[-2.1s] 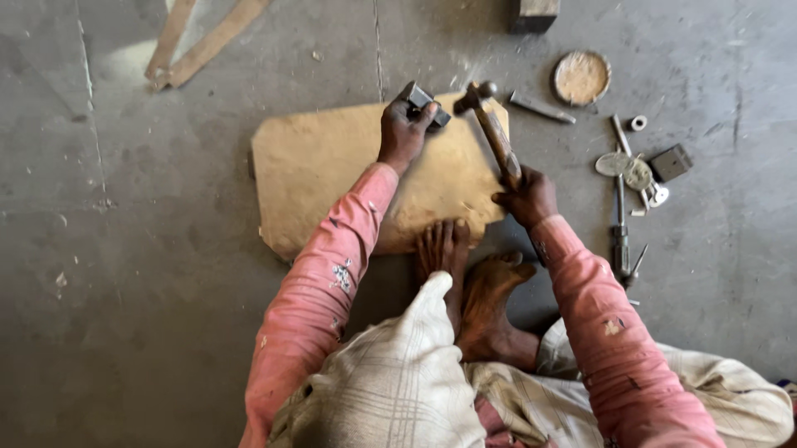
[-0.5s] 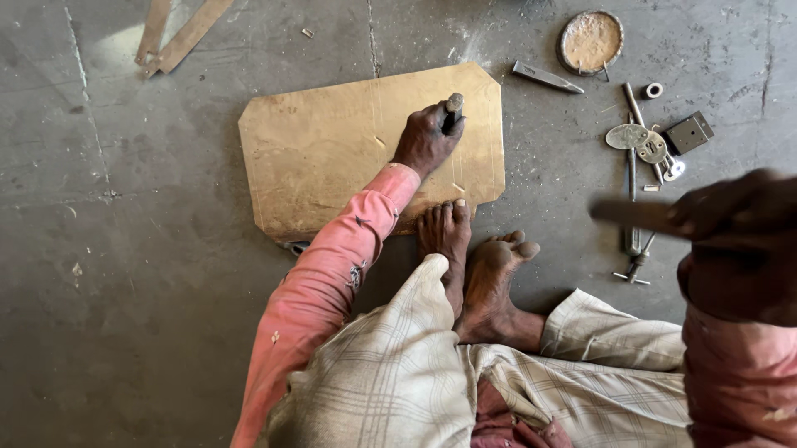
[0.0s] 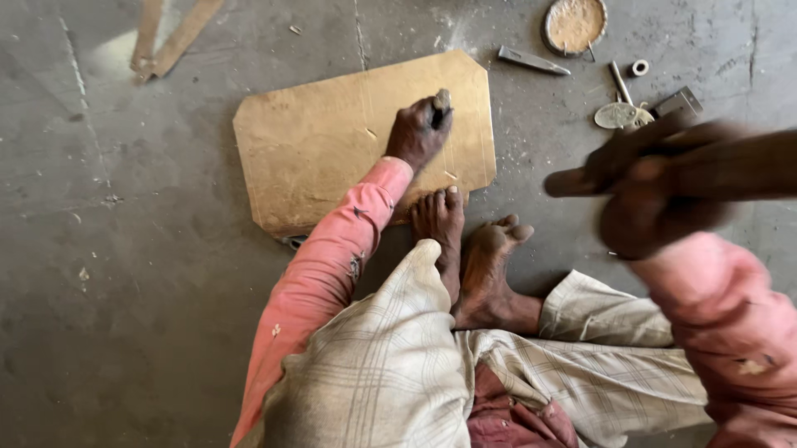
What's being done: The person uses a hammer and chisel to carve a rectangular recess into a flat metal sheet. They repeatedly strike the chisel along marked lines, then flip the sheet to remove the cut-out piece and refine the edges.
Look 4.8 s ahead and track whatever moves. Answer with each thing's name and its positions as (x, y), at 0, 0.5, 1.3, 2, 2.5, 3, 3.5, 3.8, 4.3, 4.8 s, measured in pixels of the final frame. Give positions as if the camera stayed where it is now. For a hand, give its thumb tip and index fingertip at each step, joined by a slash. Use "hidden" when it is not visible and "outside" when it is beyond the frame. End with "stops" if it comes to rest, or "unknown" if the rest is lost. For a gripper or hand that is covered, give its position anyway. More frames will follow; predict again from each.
brass sheet with clipped corners: (366, 144) (366, 144) (366, 144) (358, 149) (360, 131) (360, 123) stops
ball-peen hammer: (753, 168) (559, 128) (746, 212) (488, 113) (496, 108) (530, 117) (539, 140) (592, 115) (522, 111) (529, 116)
short steel chisel: (441, 108) (438, 116) (431, 115) (340, 91) (345, 40) (422, 99) (420, 99) (423, 103) (429, 111) (432, 114)
left hand: (450, 109)/(439, 106) (449, 113)/(437, 113) (445, 114)/(434, 112) (358, 91)/(339, 89) (374, 38)/(366, 41) (432, 107)/(426, 93) (434, 107)/(427, 97) (435, 114)/(429, 101) (433, 115)/(434, 109) (441, 125)/(438, 112)
right hand: (574, 166)/(590, 153) (544, 176)/(558, 168) (568, 191)/(571, 196) (479, 164)/(489, 149) (484, 154)/(496, 141) (515, 155)/(533, 154) (538, 184)/(549, 184) (579, 197)/(581, 191) (543, 181)/(557, 172) (557, 187)/(572, 176)

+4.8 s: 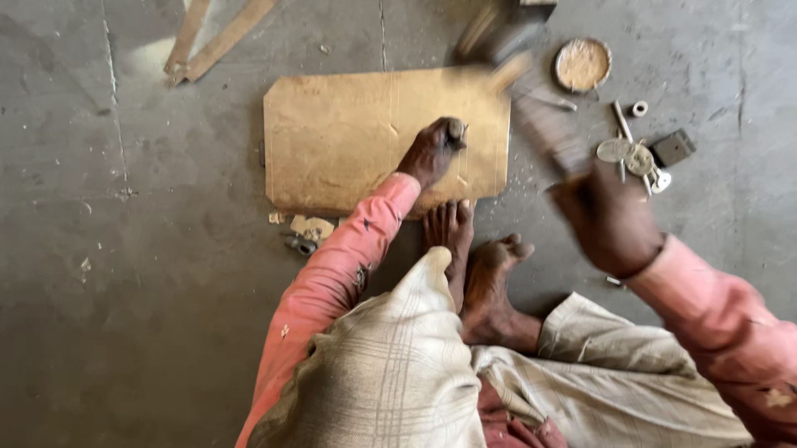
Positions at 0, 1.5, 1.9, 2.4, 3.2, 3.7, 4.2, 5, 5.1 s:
brass sheet with clipped corners: (386, 143) (386, 143) (386, 143) (386, 143) (386, 143) (406, 113) (451, 98) (455, 91) (455, 91)
ball-peen hammer: (552, 134) (754, 207) (763, 217) (587, 176) (525, 131) (542, 96) (605, 91) (598, 132) (594, 141)
short steel chisel: (455, 133) (457, 149) (458, 153) (461, 157) (310, 116) (271, 105) (312, 80) (431, 89) (438, 94)
left hand: (462, 144)/(461, 131) (463, 161)/(459, 146) (463, 165)/(462, 152) (463, 164)/(463, 150) (320, 120)/(320, 119) (286, 98)/(274, 105) (328, 77)/(316, 80) (441, 88)/(435, 75) (449, 92)/(443, 80)
right hand: (576, 200)/(589, 191) (584, 220)/(593, 207) (594, 214)/(593, 212) (567, 220)/(579, 211) (515, 183)/(524, 168) (526, 148)/(536, 130) (579, 148)/(592, 132) (566, 183)/(582, 177) (565, 193)/(580, 187)

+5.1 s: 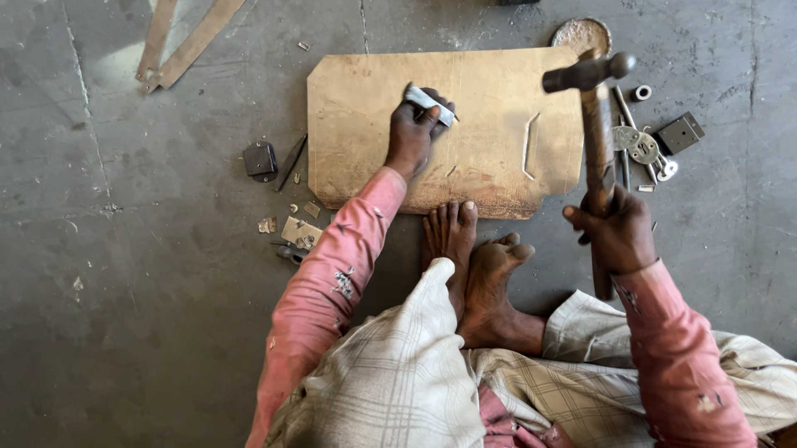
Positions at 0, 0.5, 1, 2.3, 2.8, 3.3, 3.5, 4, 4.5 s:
ball-peen hammer: (598, 156) (576, 186) (731, 146) (528, 162) (529, 159) (516, 169) outside (763, 130) (709, 135)
short steel chisel: (430, 106) (444, 108) (451, 112) (460, 120) (457, 118) (451, 138) (425, 144) (456, 144) (451, 144)
left hand: (441, 105)/(435, 91) (461, 116)/(450, 105) (464, 125)/(454, 109) (470, 131)/(462, 111) (470, 131)/(460, 109) (470, 131)/(467, 112) (469, 145)/(462, 134) (464, 155)/(458, 133) (466, 156)/(452, 136)
right hand: (568, 210)/(584, 203) (562, 236)/(577, 235) (631, 230)/(626, 217) (558, 211)/(568, 208) (551, 210)/(570, 200) (556, 217)/(575, 204) (609, 233)/(632, 212) (664, 210)/(656, 213) (621, 214)/(619, 217)

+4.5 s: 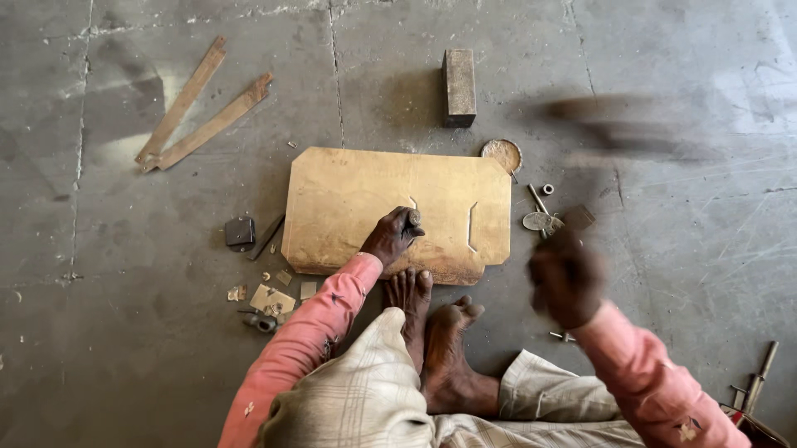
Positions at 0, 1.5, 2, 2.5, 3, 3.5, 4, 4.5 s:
brass sheet with clipped corners: (398, 213) (398, 213) (400, 201) (386, 165) (383, 121) (385, 145) (386, 164) (386, 164)
ball-peen hammer: (583, 199) (472, 254) (519, 200) (475, 202) (476, 140) (435, 203) (472, 215) (469, 200)
short steel chisel: (412, 221) (414, 233) (340, 282) (316, 174) (301, 108) (318, 146) (380, 164) (382, 168)
left hand: (425, 231)/(413, 215) (422, 235)/(417, 226) (351, 256)/(342, 264) (338, 182)/(332, 184) (323, 118)/(315, 118) (334, 160)/(319, 145) (390, 169)/(384, 161) (393, 174)/(388, 164)
right hand: (542, 258)/(541, 259) (492, 283)/(504, 276) (501, 234)/(514, 230) (482, 244)/(491, 225) (470, 190)/(477, 185) (445, 244)/(450, 235) (469, 249)/(482, 248) (471, 238)/(478, 237)

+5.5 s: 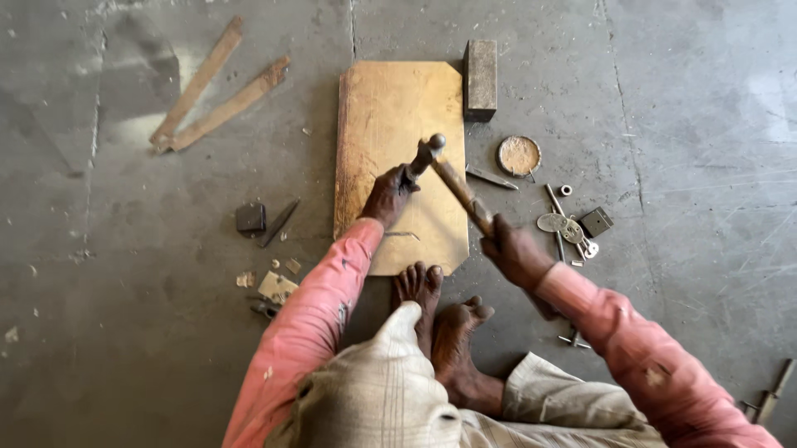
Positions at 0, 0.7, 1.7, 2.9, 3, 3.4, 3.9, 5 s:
ball-peen hammer: (471, 205) (649, 174) (468, 228) (521, 222) (468, 232) (465, 242) (470, 229) (503, 244)
short steel chisel: (408, 177) (411, 183) (416, 194) (416, 201) (415, 207) (415, 208) (412, 217) (416, 222)
left hand: (415, 183)/(414, 176) (414, 190)/(415, 181) (420, 198)/(422, 186) (417, 213)/(417, 200) (416, 212)/(418, 200) (418, 215)/(419, 202) (417, 222)/(417, 210) (418, 224)/(414, 213)
right hand: (484, 239)/(491, 226) (531, 219)/(534, 215) (490, 254)/(497, 245) (519, 233)/(518, 239) (496, 255)/(504, 247) (496, 264)/(504, 256) (501, 261)/(512, 252) (507, 263)/(519, 272)

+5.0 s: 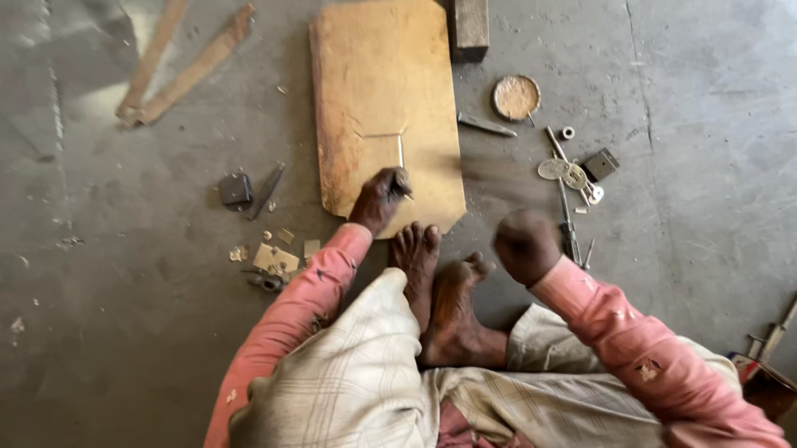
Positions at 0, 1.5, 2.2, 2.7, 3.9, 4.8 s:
brass sheet with clipped corners: (387, 116) (392, 126) (396, 133) (388, 133) (431, 132) (422, 123)
ball-peen hammer: (498, 199) (498, 145) (532, 280) (532, 280) (532, 280) (561, 232)
short steel chisel: (401, 183) (348, 188) (351, 194) (342, 196) (366, 169) (384, 130)
rectangular steel block: (470, 26) (470, 26) (470, 26) outside (508, 10) (508, 10)
left hand: (403, 185)/(398, 174) (365, 194)/(351, 193) (367, 195)/(348, 194) (358, 197)/(345, 191) (380, 179)/(365, 162) (394, 141)/(394, 132)
right hand: (496, 228)/(508, 238) (493, 189)/(496, 175) (473, 78)/(493, 55) (478, 4)/outside (495, 186)/(505, 176) (536, 266)/(548, 249)

